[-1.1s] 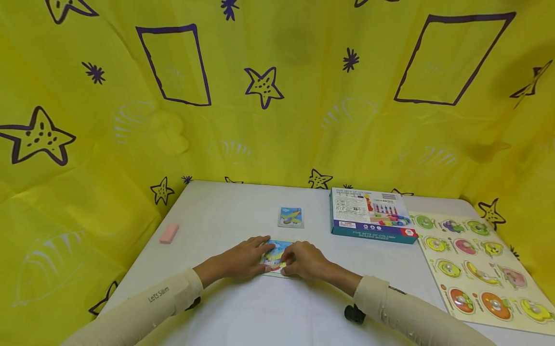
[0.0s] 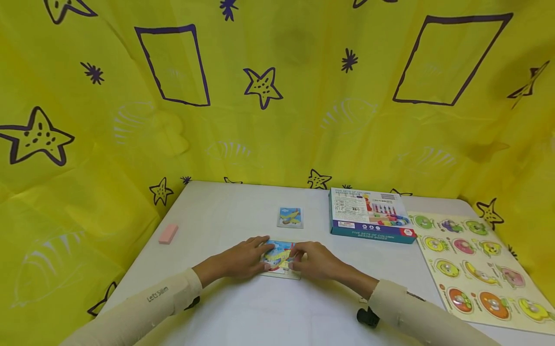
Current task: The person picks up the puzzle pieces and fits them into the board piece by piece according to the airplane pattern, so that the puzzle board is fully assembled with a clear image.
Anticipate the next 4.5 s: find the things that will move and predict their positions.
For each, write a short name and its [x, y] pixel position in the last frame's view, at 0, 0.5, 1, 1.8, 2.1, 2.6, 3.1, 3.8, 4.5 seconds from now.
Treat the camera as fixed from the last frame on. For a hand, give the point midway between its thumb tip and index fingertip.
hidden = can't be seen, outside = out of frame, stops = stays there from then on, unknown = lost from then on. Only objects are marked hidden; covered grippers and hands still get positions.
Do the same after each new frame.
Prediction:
left hand: [276, 256] [278, 266] [277, 272] stops
right hand: [294, 265] [331, 269] [363, 287] [367, 297] [366, 298] [365, 297] [366, 300] [365, 296] [364, 301]

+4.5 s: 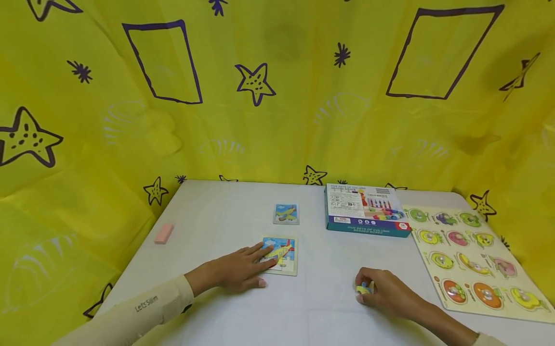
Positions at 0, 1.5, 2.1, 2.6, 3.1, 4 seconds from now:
yellow and blue jigsaw piece: [363, 289] [296, 258] [292, 259] [289, 261] stops
right hand: [360, 296] [297, 256] [299, 259] [296, 258] [293, 264] [294, 267]

